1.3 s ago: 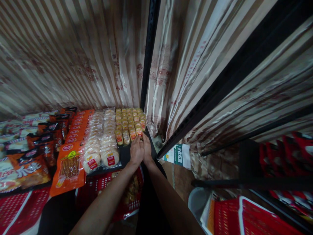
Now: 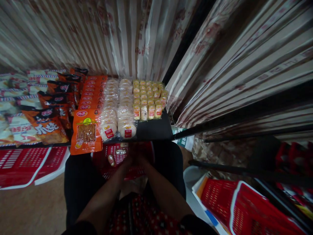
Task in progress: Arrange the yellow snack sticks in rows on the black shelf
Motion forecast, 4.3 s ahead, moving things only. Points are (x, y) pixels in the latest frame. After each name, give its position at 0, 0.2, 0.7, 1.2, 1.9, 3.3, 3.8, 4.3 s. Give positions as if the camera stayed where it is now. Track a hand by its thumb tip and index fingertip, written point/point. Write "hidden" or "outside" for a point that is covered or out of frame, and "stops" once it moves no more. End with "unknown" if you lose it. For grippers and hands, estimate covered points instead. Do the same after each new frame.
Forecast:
yellow snack stick pack: hidden hidden hidden (129, 152) (140, 152) (168, 116) (168, 113) (169, 112)

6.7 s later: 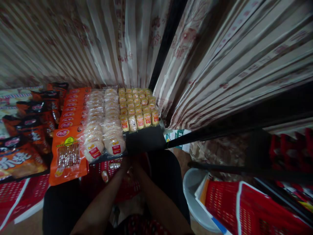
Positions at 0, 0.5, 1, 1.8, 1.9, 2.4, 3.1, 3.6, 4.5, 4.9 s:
yellow snack stick pack: hidden hidden hidden (135, 169) (136, 168) (138, 151) (134, 135) (136, 135) (133, 138) (134, 135)

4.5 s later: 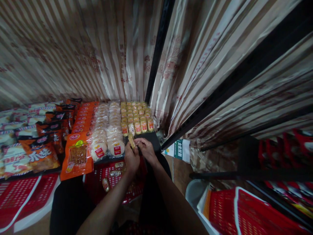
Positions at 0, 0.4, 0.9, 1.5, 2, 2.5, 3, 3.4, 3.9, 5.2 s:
yellow snack stick pack: (132, 141) (132, 139) (133, 138) (126, 133) stops
yellow snack stick pack: (132, 129) (132, 129) (132, 129) (132, 129) (132, 129) (132, 129) (137, 132) (139, 140) (137, 137) (134, 129)
left hand: (135, 146)/(133, 141) (134, 145)/(131, 139) (135, 153)/(132, 141) (133, 149)/(130, 138) (132, 150)/(133, 140) (134, 149)/(133, 138) (135, 146)/(134, 139) (137, 143)/(137, 142) (137, 141)/(135, 137) (135, 140)/(134, 134)
right hand: (138, 142)/(135, 141) (136, 141)/(135, 137) (133, 141)/(133, 137) (129, 137)/(128, 133) (134, 133)/(131, 132) (133, 124)/(131, 125) (140, 134)/(138, 134) (141, 155)/(135, 153) (140, 140)/(140, 135) (134, 132)/(136, 130)

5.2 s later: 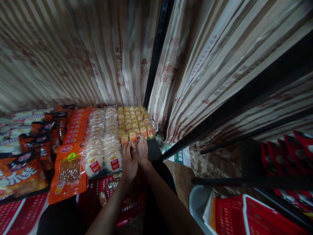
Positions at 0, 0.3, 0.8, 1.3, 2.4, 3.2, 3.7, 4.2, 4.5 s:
left hand: (134, 150)/(132, 143) (133, 151)/(131, 144) (134, 149)/(132, 143) (138, 160)/(137, 153) (116, 170)/(120, 165) (121, 185)/(126, 182) unknown
right hand: (133, 140)/(135, 138) (132, 142)/(131, 139) (132, 143)/(130, 141) (137, 154)/(136, 152) (124, 160)/(123, 152) unknown

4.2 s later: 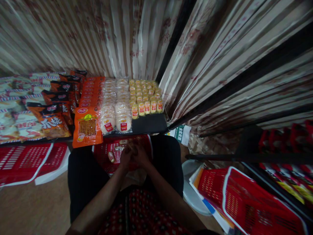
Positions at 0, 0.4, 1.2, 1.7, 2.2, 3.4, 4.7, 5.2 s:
yellow snack stick pack: hidden (137, 146) (142, 141) (144, 125) (137, 116) stops
left hand: (133, 150)/(132, 147) (136, 149)/(134, 146) (142, 146)/(138, 144) (139, 134)/(139, 129) (139, 131)/(139, 121) (135, 152)/(137, 149) unknown
right hand: (132, 155)/(131, 146) (138, 151)/(137, 147) (142, 145)/(142, 140) (145, 129)/(144, 125) (139, 121)/(138, 117) (136, 140)/(135, 139) (129, 145)/(127, 145) (135, 147)/(135, 146)

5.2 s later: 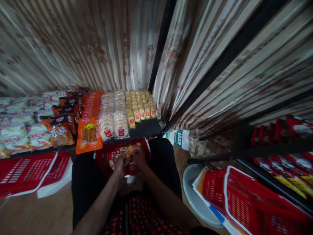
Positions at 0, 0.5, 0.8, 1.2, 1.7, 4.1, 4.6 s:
yellow snack stick pack: (129, 151) (138, 146) (143, 133) (142, 123) (138, 120) stops
left hand: (127, 155)/(127, 154) (138, 152)/(137, 150) (138, 141)/(138, 136) (139, 134)/(141, 126) (137, 134)/(140, 126) unknown
right hand: (133, 152)/(133, 150) (140, 148)/(140, 144) (145, 135)/(145, 131) (144, 124)/(143, 120) (142, 123)/(140, 119) unknown

